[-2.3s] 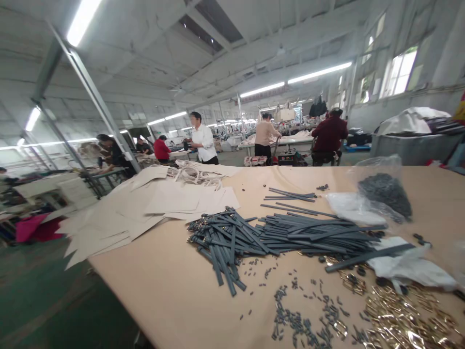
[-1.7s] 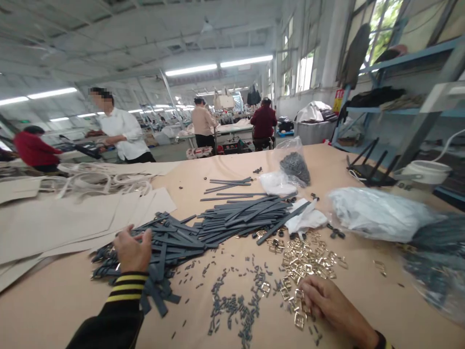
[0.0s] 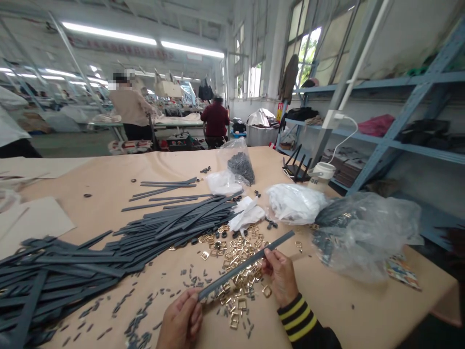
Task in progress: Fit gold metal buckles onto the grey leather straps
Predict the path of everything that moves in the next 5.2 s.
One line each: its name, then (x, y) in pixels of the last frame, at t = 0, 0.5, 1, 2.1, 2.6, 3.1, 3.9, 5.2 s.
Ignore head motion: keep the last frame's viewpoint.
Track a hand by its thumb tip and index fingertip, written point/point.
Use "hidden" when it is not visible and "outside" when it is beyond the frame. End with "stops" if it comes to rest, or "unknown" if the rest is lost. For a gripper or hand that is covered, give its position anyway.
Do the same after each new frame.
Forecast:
grey leather strap: (247, 263) (249, 262) (286, 275) (215, 309) (219, 307) (224, 289) (229, 273) (227, 292)
small grey keeper loop: hidden hidden hidden (214, 307) (217, 308) (217, 293) (217, 272) (222, 291)
left hand: (201, 292)/(202, 294) (205, 293)/(208, 289) (227, 319)/(235, 308) (211, 297)/(211, 301) (215, 302)/(220, 315) (210, 294)/(215, 299) (216, 275)/(217, 276) (219, 285)/(220, 297)
right hand: (265, 249)/(263, 254) (272, 247)/(270, 245) (268, 248)/(262, 253) (217, 311)/(218, 318) (219, 311)/(221, 318) (229, 294)/(229, 300) (235, 276)/(238, 289) (233, 295)/(233, 307)

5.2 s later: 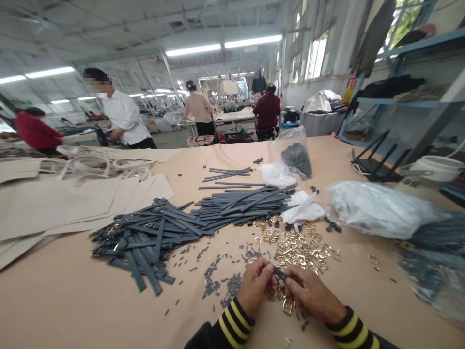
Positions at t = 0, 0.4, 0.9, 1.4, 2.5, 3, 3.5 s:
grey leather strap: (281, 274) (285, 264) (294, 263) (298, 260) (290, 263) (283, 270) (278, 273)
gold metal buckle: hidden hidden hidden hidden (276, 264) (271, 260) (284, 281)
left hand: (275, 265)/(274, 276) (258, 241)/(262, 243) (261, 250)/(264, 254) (284, 271)/(296, 270) (279, 265)/(278, 270) (271, 258)/(270, 260) (285, 273)/(279, 275)
right hand: (286, 279)/(287, 290) (289, 267)/(293, 279) (288, 268)/(291, 272) (290, 263)/(286, 274) (285, 266)/(286, 269) (288, 275)/(286, 279) (284, 277)/(287, 277)

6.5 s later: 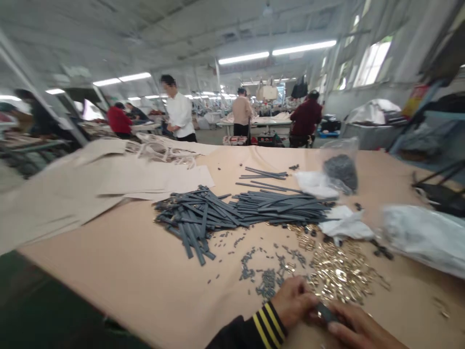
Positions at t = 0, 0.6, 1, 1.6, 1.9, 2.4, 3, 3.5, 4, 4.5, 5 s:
grey leather strap: (327, 314) (326, 303) (346, 309) (341, 302) (330, 296) (364, 297) (367, 299) (362, 297) (364, 313) (347, 318) (333, 312)
gold metal buckle: hidden (319, 294) (317, 296) (317, 295) (315, 292) (317, 291) (320, 299) (321, 299) (323, 299) (327, 308) (326, 308)
small grey keeper loop: hidden hidden hidden hidden (336, 286) (330, 294) (328, 302) (322, 299) (333, 303) (335, 311) (333, 312)
left hand: (324, 301)/(314, 301) (322, 294)/(319, 304) (319, 291)/(316, 302) (319, 288)/(317, 299) (319, 286)/(316, 296) (321, 288)/(317, 298) (324, 297)/(323, 310) (319, 289)/(321, 312) (326, 295)/(322, 304) (328, 299)/(322, 307) (331, 306)/(326, 311)
right hand: (332, 324)/(325, 320) (328, 292)/(330, 304) (322, 249)/(318, 250) (319, 238)/(319, 241) (334, 281)/(338, 290) (333, 296)/(336, 306) (328, 302)/(327, 302) (322, 299)/(325, 305) (346, 306)/(338, 294) (337, 320)/(349, 339) (336, 317)/(350, 345)

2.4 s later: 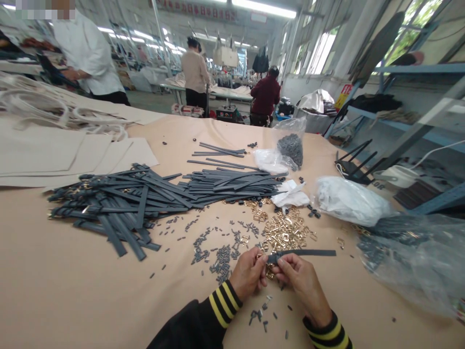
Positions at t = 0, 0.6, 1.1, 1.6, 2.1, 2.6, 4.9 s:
grey leather strap: (299, 253) (301, 254) (298, 254) (298, 265) (286, 273) (276, 273) hidden
gold metal buckle: (265, 258) (267, 264) (268, 263) (269, 263) (272, 269) (271, 270) hidden
small grey keeper loop: (275, 258) (273, 265) (268, 264) (276, 264) (278, 271) (276, 273) hidden
left hand: (268, 255)/(265, 264) (270, 262)/(269, 272) (266, 256)/(267, 274) (272, 260)/(268, 268) (273, 262)/(268, 270) (275, 268)/(271, 273) (208, 176)/(203, 176)
right hand: (277, 259)/(279, 265) (273, 266)/(273, 265) (268, 264)/(270, 267) (286, 264)/(281, 256) (279, 277)/(287, 288) (278, 276)/(287, 293) unknown

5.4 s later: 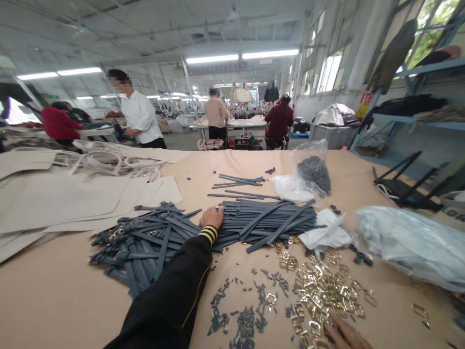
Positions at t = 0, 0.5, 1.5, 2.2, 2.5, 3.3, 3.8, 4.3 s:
grey leather strap: hidden (308, 235) (309, 238) outside outside outside outside (391, 317)
bunch of grey leather straps: (262, 221) (278, 217) (278, 225) stops
small grey keeper loop: hidden hidden hidden hidden hidden (311, 348) outside (395, 298)
left hand: (222, 206)/(217, 208) (253, 208)/(250, 206) (293, 257)/(296, 263) (304, 338)/(302, 334) (304, 334)/(301, 329) (302, 346)/outside outside (357, 297)/(362, 304)

